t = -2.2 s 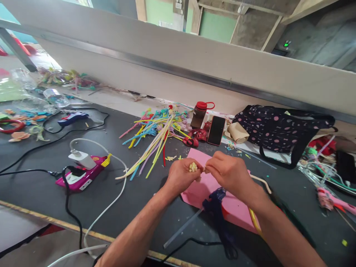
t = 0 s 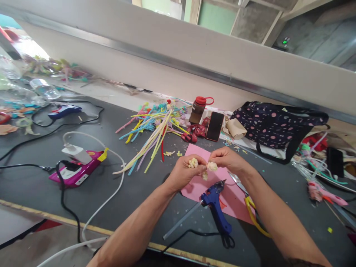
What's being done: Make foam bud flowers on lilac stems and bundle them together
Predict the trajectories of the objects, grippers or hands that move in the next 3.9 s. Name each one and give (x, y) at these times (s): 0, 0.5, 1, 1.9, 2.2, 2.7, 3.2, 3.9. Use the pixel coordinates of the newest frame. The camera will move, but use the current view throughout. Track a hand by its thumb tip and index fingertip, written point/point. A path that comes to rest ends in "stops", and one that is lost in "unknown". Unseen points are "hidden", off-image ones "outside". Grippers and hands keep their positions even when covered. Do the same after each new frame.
bunch of cream foam bud flowers on lilac stems: (203, 168) (197, 161) (197, 159) (205, 165) (203, 172) (205, 179) (204, 180) (205, 174)
left hand: (208, 168)/(207, 168) (200, 159)/(199, 158) (201, 157)/(201, 154) (194, 151)/(201, 156) (204, 167)/(202, 165) (207, 174)/(205, 164) (205, 174)/(204, 165) (203, 168)/(202, 163)
right hand: (210, 163)/(210, 165) (201, 161)/(202, 168) (202, 159)/(201, 163) (207, 159)/(210, 164) (206, 168)/(210, 174) (209, 171)/(214, 179) (208, 173)/(205, 178) (208, 169)/(207, 177)

